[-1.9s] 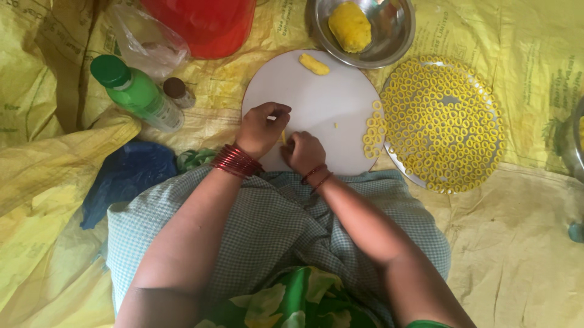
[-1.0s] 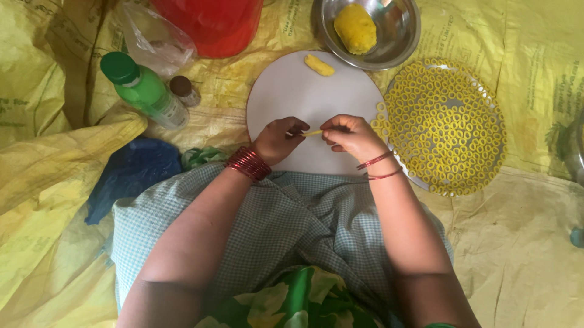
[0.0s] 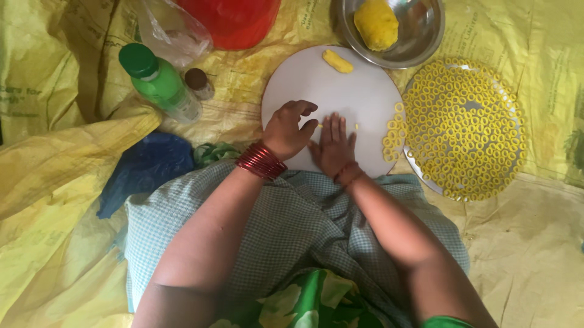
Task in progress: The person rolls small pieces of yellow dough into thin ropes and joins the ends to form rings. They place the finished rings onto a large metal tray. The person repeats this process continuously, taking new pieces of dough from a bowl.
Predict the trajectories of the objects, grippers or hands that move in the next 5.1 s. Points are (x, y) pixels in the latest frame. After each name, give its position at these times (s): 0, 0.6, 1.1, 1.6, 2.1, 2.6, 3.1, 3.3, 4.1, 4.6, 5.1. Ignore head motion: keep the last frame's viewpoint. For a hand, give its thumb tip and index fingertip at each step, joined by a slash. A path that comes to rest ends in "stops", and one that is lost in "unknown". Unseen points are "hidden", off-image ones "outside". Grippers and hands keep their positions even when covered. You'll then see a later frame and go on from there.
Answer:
thin piece of yellow dough: (326, 127) (329, 131) (330, 137) (332, 143) (334, 134) (329, 141) (328, 140) (330, 143) (330, 145) (329, 138) (328, 149)
right hand: (308, 143)/(328, 117) (308, 157)/(325, 128) (307, 140)/(324, 113) (305, 175)/(325, 148) (308, 158)/(329, 132) (310, 165)/(333, 141) (309, 168)/(329, 141) (302, 174)/(321, 144) (308, 175)/(328, 152) (303, 152)/(323, 125) (306, 179)/(328, 157)

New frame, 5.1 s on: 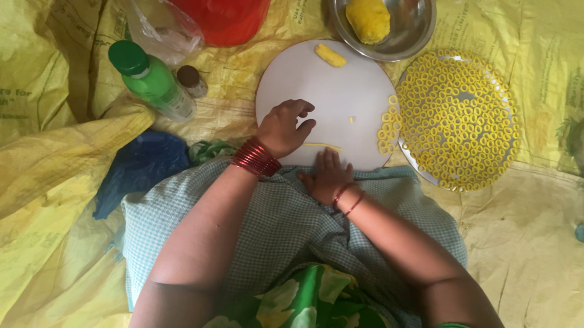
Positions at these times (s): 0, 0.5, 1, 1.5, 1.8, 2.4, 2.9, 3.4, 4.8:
thin piece of yellow dough: (322, 145) (321, 145) (327, 131) (326, 123) (325, 134) (327, 132) (327, 139) (326, 131) (319, 137)
right hand: (301, 176)/(322, 152) (304, 174)/(329, 149) (323, 142)/(348, 120) (315, 137)/(338, 116) (314, 162)/(335, 138) (319, 149)/(344, 129) (318, 167)/(343, 145) (318, 146)/(341, 124) (303, 164)/(322, 138)

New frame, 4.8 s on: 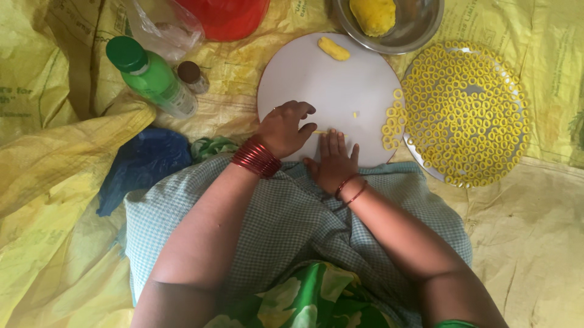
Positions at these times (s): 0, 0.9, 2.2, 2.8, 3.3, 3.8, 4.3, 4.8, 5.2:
thin piece of yellow dough: (322, 132) hidden (325, 134) (318, 128) (307, 130) (306, 122) (321, 122) (325, 116) (328, 122)
left hand: (314, 127)/(311, 112) (313, 127)/(312, 112) (311, 130)/(309, 116) (320, 135)/(319, 128) (309, 112)/(313, 114) (302, 100)/(308, 104) (310, 105)/(312, 101) (316, 115)/(320, 107) (323, 122)/(326, 115)
right hand: (306, 160)/(325, 133) (302, 146)/(313, 118) (337, 136)/(340, 133) (327, 129)/(323, 124) (337, 129)/(333, 126) (312, 143)/(308, 139) (334, 119)/(339, 113) (338, 118)/(336, 112) (335, 122)/(332, 115)

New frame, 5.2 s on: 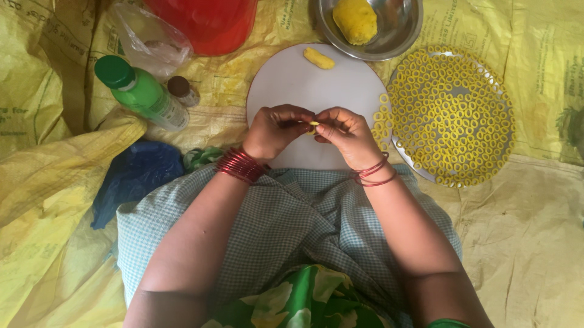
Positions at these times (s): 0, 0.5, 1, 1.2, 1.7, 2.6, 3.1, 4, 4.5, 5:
thin piece of yellow dough: (313, 127) (314, 125) (308, 137) (308, 137) (306, 121) (311, 123) (312, 126) (315, 124) (379, 120) (379, 119)
left hand: (308, 127)/(311, 119) (308, 130)/(308, 110) (306, 128)/(305, 111) (306, 128)/(305, 112) (295, 113)/(296, 103) (306, 127)/(307, 110) (300, 116)/(307, 108) (292, 110)/(303, 108) (291, 107)/(299, 109) (288, 107)/(297, 108)
right hand: (320, 126)/(317, 120) (324, 124)/(318, 113) (316, 133)/(310, 124) (316, 134)/(312, 126) (324, 126)/(318, 122) (319, 124)/(316, 122) (324, 124)/(316, 119) (326, 123)/(325, 125) (379, 121)/(380, 122) (375, 121)/(372, 116)

